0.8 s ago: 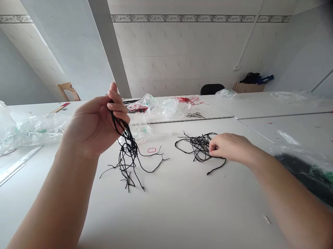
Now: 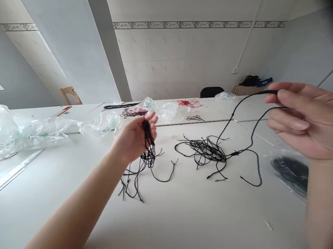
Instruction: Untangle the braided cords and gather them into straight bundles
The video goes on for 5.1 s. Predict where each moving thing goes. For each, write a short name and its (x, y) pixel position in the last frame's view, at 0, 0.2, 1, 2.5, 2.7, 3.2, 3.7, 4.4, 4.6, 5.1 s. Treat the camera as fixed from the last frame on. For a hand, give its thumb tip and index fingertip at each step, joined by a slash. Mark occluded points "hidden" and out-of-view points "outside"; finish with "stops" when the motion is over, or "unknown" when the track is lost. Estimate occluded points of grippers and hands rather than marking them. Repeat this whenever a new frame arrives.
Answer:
bundle of black braided cords: (147, 152) (159, 159) (168, 161) (168, 163) (168, 163) (168, 163) stops
black braided cord: (245, 124) (238, 127) (215, 135) (187, 159) (186, 160) (187, 161) hidden hidden hidden hidden
left hand: (147, 119)/(153, 113) (159, 128)/(170, 126) (172, 136)/(178, 133) (175, 134)/(183, 133) (172, 134)/(181, 133) (169, 132)/(179, 130) (175, 135)/(187, 135) (176, 136)/(185, 133) (176, 138)/(183, 132) (176, 137)/(182, 133)

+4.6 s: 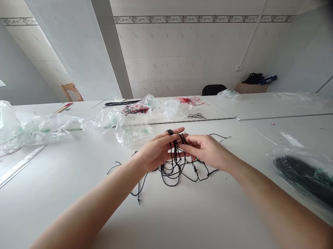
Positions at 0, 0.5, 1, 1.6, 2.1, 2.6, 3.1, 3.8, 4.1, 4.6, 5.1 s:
right hand: (180, 144)/(184, 153) (184, 142)/(190, 152) (185, 139)/(191, 151) (179, 141)/(181, 147) (176, 141)/(173, 146) (176, 141)/(178, 147) (176, 142)/(177, 146) (175, 145)/(175, 145) (172, 149)/(175, 145) (177, 142)/(178, 149) (178, 146)/(181, 143)

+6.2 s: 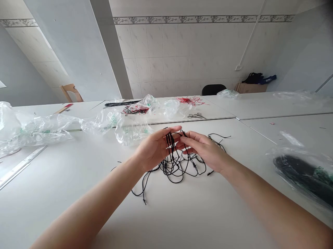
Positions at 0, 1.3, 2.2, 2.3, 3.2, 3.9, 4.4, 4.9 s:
left hand: (173, 128)/(181, 129) (177, 136)/(183, 131) (179, 133)/(175, 137) (179, 133)/(175, 137) (180, 134)/(177, 139) (179, 133)/(176, 138) (181, 134)/(177, 140) (181, 134)/(178, 140)
right hand: (180, 136)/(178, 142) (182, 134)/(181, 135) (180, 138)/(175, 141) (181, 137)/(176, 140) (184, 133)/(182, 138) (183, 139)/(188, 148) (180, 140)/(191, 148) (180, 141)/(190, 150)

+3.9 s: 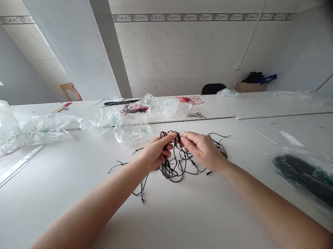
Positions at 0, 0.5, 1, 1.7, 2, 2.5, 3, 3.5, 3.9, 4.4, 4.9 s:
bundle of black braided cords: (169, 163) (169, 163) (169, 163) (169, 163) (167, 162) (164, 155) (155, 148) (138, 137) (125, 126) (140, 120) (134, 126)
left hand: (178, 132)/(175, 137) (180, 134)/(176, 139) (180, 134)/(178, 139) (180, 134)/(176, 138) (178, 131)/(170, 139) (169, 124)/(166, 130) (148, 114)/(146, 118) (121, 100)/(119, 102) (104, 91)/(102, 92) (124, 101)/(124, 101) (115, 98)/(115, 95)
right hand: (182, 138)/(188, 148) (180, 139)/(191, 148) (180, 141)/(189, 150) (177, 141)/(179, 150) (177, 141)/(181, 152) (178, 138)/(178, 151) (179, 141)/(181, 155) (177, 139)/(178, 142) (186, 128)/(185, 130) (211, 129)/(210, 126) (179, 154)/(168, 145)

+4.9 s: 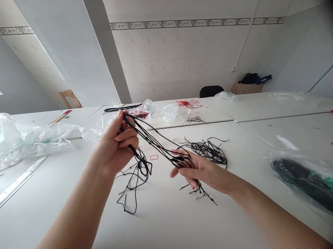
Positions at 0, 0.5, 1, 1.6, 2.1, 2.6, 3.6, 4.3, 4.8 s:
bundle of black braided cords: (139, 142) (105, 136) (112, 138) (109, 143) (136, 162) (166, 168) (168, 169) (170, 172) (171, 172)
left hand: (120, 115)/(121, 115) (62, 98)/(63, 100) (93, 112)/(92, 108) (69, 109)/(51, 90) (142, 124)/(144, 119) (176, 143)/(181, 142) (181, 157)/(187, 147) (178, 144)/(191, 149) (178, 146)/(191, 151)
right hand: (182, 167)/(171, 156) (181, 159)/(182, 166) (203, 144)/(203, 147) (205, 143)/(206, 148) (201, 155)/(207, 160) (191, 146)/(193, 153) (186, 148)/(184, 152) (181, 154)/(179, 158) (181, 157)/(176, 158)

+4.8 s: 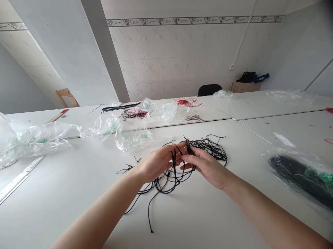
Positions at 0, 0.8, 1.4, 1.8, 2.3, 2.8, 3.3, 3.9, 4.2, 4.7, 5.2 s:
bundle of black braided cords: (171, 170) (172, 170) (170, 173) (165, 175) (165, 175) (167, 172) stops
black braided cord: hidden hidden hidden hidden hidden hidden (216, 148) (216, 144) (218, 139) (214, 139) (210, 142)
left hand: (177, 144)/(191, 149) (174, 140)/(189, 147) (175, 144)/(179, 151) (167, 149)/(165, 151) (167, 147)/(166, 151) stops
right hand: (181, 155)/(176, 156) (178, 154)/(173, 158) (173, 157)/(174, 169) (169, 162)/(171, 175) (179, 159)/(177, 160) (221, 140)/(215, 140) (223, 149)/(220, 150) (224, 140)/(223, 140) (230, 128)/(232, 125) (224, 127)/(222, 125) (217, 132)/(216, 126)

